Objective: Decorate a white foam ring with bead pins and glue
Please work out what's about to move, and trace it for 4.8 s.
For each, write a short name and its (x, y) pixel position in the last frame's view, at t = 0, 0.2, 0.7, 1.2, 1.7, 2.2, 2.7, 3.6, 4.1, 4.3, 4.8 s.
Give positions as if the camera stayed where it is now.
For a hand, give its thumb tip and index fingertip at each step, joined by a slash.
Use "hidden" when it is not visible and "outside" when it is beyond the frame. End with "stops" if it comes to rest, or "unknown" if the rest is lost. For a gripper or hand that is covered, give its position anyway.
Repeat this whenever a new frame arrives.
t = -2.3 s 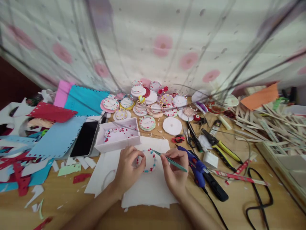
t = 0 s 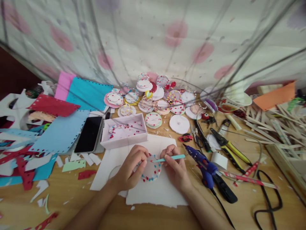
teal tweezers: (171, 158) (171, 157) (171, 159) (170, 171) (173, 162) (172, 163) (173, 164) (172, 161) stops
white foam ring with red and blue beads: (151, 168) (150, 167) (148, 167) (145, 165) (145, 165) (144, 164) (148, 165) stops
right hand: (166, 155)/(168, 155) (166, 155)/(168, 154) (166, 156)/(169, 154) (163, 168)/(166, 167) (167, 158)/(170, 158) (166, 159)/(169, 158) (166, 160)/(170, 158) (166, 159)/(169, 157) (167, 157)/(170, 156) stops

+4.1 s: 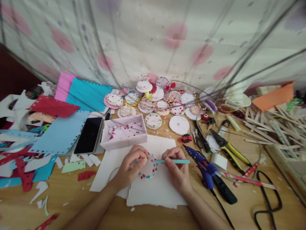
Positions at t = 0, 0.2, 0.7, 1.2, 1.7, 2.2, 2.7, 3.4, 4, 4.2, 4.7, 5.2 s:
teal tweezers: (173, 161) (173, 161) (173, 161) (174, 161) (177, 160) (179, 162) (168, 164) (166, 167) (166, 167) (166, 168) stops
white foam ring with red and blue beads: (148, 166) (149, 166) (148, 167) (148, 167) (147, 166) (148, 165) (148, 165) (152, 167) (151, 168) (149, 169) (151, 171) (152, 171)
left hand: (146, 159)/(146, 165) (146, 159)/(146, 166) (146, 159)/(146, 165) (147, 160)/(146, 166) (146, 156)/(144, 164) (149, 172)/(149, 159) (148, 180)/(149, 156) (155, 181)/(152, 158) (149, 177)/(151, 158) (142, 167)/(150, 158) (142, 172)/(152, 166) (146, 173)/(151, 169)
right hand: (167, 158)/(170, 157) (168, 157)/(172, 157) (167, 159)/(171, 158) (171, 156)/(173, 156) (174, 154)/(175, 156) (176, 158)/(174, 155) (160, 162)/(159, 161) (159, 163)/(160, 170) (160, 163)/(160, 169) (159, 164)/(160, 170) (159, 165)/(160, 170) (159, 166)/(160, 172)

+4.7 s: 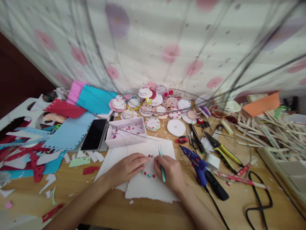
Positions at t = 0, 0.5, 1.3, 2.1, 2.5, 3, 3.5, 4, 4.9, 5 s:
teal tweezers: (162, 165) (161, 166) (161, 166) (165, 163) (176, 168) (176, 140) (126, 124) (120, 129) stops
left hand: (141, 166)/(150, 161) (144, 166)/(150, 164) (145, 165)/(147, 167) (143, 170)/(147, 156) (140, 159)/(146, 149) (139, 162)/(141, 146) (144, 175)/(143, 148) (143, 173)/(142, 150) stops
right hand: (157, 161)/(157, 167) (157, 162)/(157, 168) (156, 162)/(157, 168) (158, 159)/(158, 164) (170, 155)/(164, 151) (158, 136)/(162, 135) (120, 131)/(121, 129) (117, 134)/(116, 133) stops

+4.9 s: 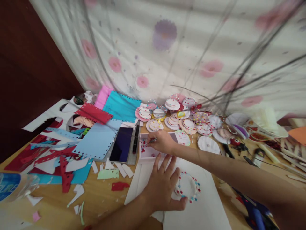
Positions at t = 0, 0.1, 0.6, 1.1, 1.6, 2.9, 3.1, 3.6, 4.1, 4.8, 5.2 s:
teal tweezers: (152, 141) (151, 141) (169, 134) (192, 139) (225, 163) (215, 187) (217, 190) (230, 190) (236, 193) (232, 192) (241, 194)
small blue bead pin: hidden hidden (160, 139) (180, 142) (196, 155) (188, 175) (189, 176) (198, 175) (204, 178) (202, 179) (209, 172)
left hand: (188, 200)/(181, 172) (188, 200)/(180, 172) (188, 200)/(181, 172) (186, 195)/(180, 172) (181, 190)/(184, 169) (184, 178)/(188, 178) (184, 177)/(188, 178) (191, 174)/(193, 177) (199, 177)/(200, 178) (200, 180)/(201, 183) (199, 209)/(204, 201)
right hand: (149, 144)/(148, 145) (149, 144)/(148, 145) (161, 138)/(163, 139) (182, 141)/(187, 141) (212, 159)/(218, 161) (204, 183)/(210, 186) (204, 187)/(210, 189) (219, 186)/(224, 188) (223, 188)/(229, 190) (221, 188)/(225, 190) (226, 186)/(234, 191)

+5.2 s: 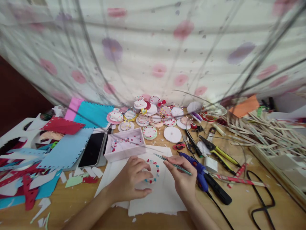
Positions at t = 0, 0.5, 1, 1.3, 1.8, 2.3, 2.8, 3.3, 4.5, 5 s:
teal tweezers: (175, 165) (165, 177) (136, 172) (129, 174) (129, 175) stops
blue hot glue gun: (197, 169) (197, 169) (197, 169) (197, 169) (181, 147) (171, 153) (169, 155) (169, 155) (172, 153) (195, 162)
small blue bead pin: (154, 154) (150, 157) (136, 149) (139, 151) (142, 154) (145, 157) (143, 158) (143, 158) (143, 158) hidden
left hand: (150, 187)/(153, 179) (147, 164)/(151, 172) (138, 155)/(138, 168) (137, 159)/(133, 169) (139, 160)/(133, 170) (140, 164)/(132, 171) stops
right hand: (165, 162)/(170, 164) (160, 172)/(158, 173) (183, 193)/(186, 204) (192, 174)/(205, 174) (172, 153)/(184, 155) (167, 158)/(173, 156) (168, 160)/(172, 156) (168, 161)/(172, 158) (166, 159)/(174, 155) (190, 165)/(200, 167)

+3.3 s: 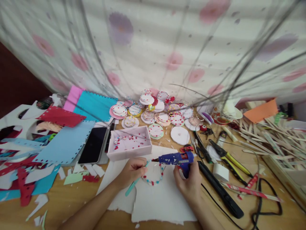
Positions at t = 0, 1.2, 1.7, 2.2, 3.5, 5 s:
teal tweezers: (135, 180) (136, 180) (136, 180) (136, 180) (189, 170) (177, 169)
blue hot glue gun: (178, 160) (182, 158) (207, 169) hidden (206, 171) (206, 171)
small blue bead pin: (150, 161) (150, 161) hidden hidden (167, 159) (158, 165)
left hand: (147, 168)/(138, 176) (147, 168)/(137, 174) (147, 167)/(137, 174) (146, 166)/(138, 175) (153, 167)/(155, 166) (150, 166)/(153, 168)
right hand: (177, 165)/(181, 162) (175, 164)/(184, 161) (201, 172)/(211, 174) unknown

